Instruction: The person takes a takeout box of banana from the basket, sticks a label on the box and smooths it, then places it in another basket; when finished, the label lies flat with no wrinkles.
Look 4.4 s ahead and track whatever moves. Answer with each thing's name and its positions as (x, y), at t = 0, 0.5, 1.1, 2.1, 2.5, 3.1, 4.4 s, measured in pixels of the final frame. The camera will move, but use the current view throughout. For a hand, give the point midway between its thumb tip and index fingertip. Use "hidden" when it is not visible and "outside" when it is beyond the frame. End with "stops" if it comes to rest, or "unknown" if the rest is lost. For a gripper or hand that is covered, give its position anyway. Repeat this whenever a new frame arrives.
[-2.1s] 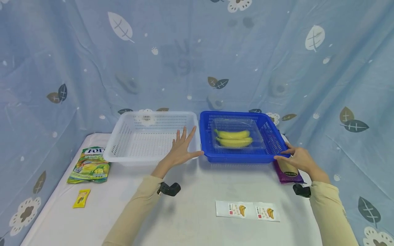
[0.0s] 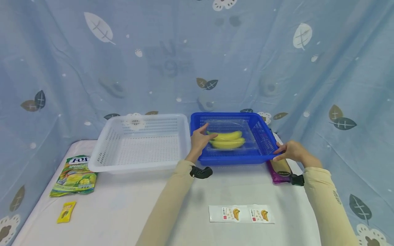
clear plastic box of bananas: (229, 138) (229, 138) (229, 138) (230, 137) (231, 137) (232, 135) (227, 129)
left hand: (214, 128) (214, 128) (215, 129) (219, 136) (225, 135) (225, 137) (216, 133)

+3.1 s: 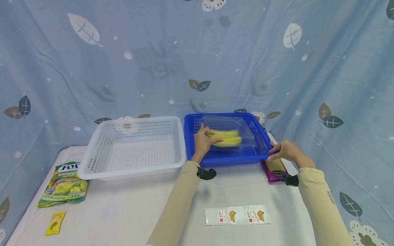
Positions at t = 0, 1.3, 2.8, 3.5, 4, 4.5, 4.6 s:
clear plastic box of bananas: (226, 135) (221, 130) (214, 138) (212, 149) (213, 170) (210, 196) (206, 200)
left hand: (219, 138) (210, 134) (197, 146) (192, 163) (189, 187) (181, 217) (177, 221)

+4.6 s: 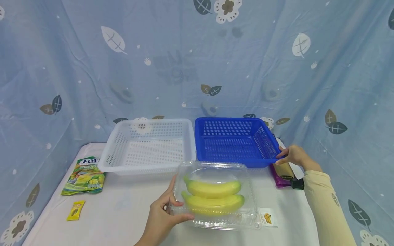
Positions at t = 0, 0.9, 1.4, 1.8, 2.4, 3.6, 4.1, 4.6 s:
clear plastic box of bananas: (215, 195) (179, 204) (156, 206) (155, 204) (153, 196) (151, 194) stops
left hand: (187, 213) (152, 227) (128, 228) (129, 224) (127, 217) (128, 204) (173, 197) (221, 206)
right hand: (278, 163) (278, 163) (278, 162) (278, 162) (278, 162) (278, 159) (282, 158) (268, 183)

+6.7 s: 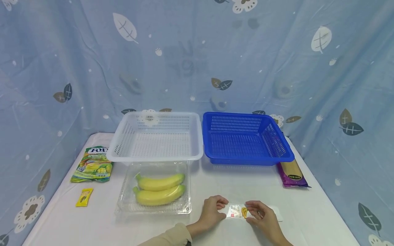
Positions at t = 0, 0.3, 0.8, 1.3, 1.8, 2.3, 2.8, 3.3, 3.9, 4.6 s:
white banana label sticker: (239, 212) (239, 212) (239, 212) (239, 212) (239, 212) (239, 212) (239, 212) (239, 212) (238, 212) (250, 205)
right hand: (248, 213) (247, 212) (249, 210) (250, 211) (248, 209) (248, 210) (248, 215) (247, 215) (246, 215) (257, 206)

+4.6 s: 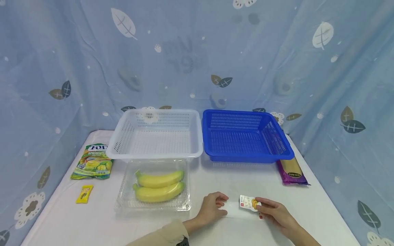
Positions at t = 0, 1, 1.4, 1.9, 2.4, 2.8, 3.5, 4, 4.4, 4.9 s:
white banana label sticker: (249, 203) (249, 192) (243, 188) (235, 182) (218, 175) (203, 173) (176, 174) (167, 176) (159, 179) (159, 181)
left hand: (229, 208) (164, 190) (134, 195) stops
right hand: (256, 204) (259, 195) (253, 190) (245, 183) (228, 176) (210, 173) (184, 172) (172, 171) (160, 173) (159, 176)

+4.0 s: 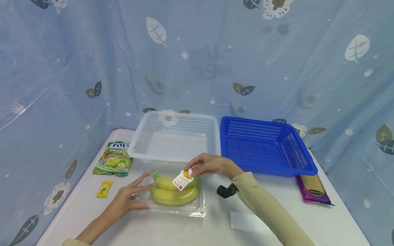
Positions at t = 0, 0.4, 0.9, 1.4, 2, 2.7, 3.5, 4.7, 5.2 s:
white banana label sticker: (183, 179) (175, 181) (176, 183) (175, 184) (175, 180) stops
right hand: (189, 175) (177, 176) (177, 178) (175, 178) (173, 171) (173, 180) (173, 177) (272, 158) (304, 169)

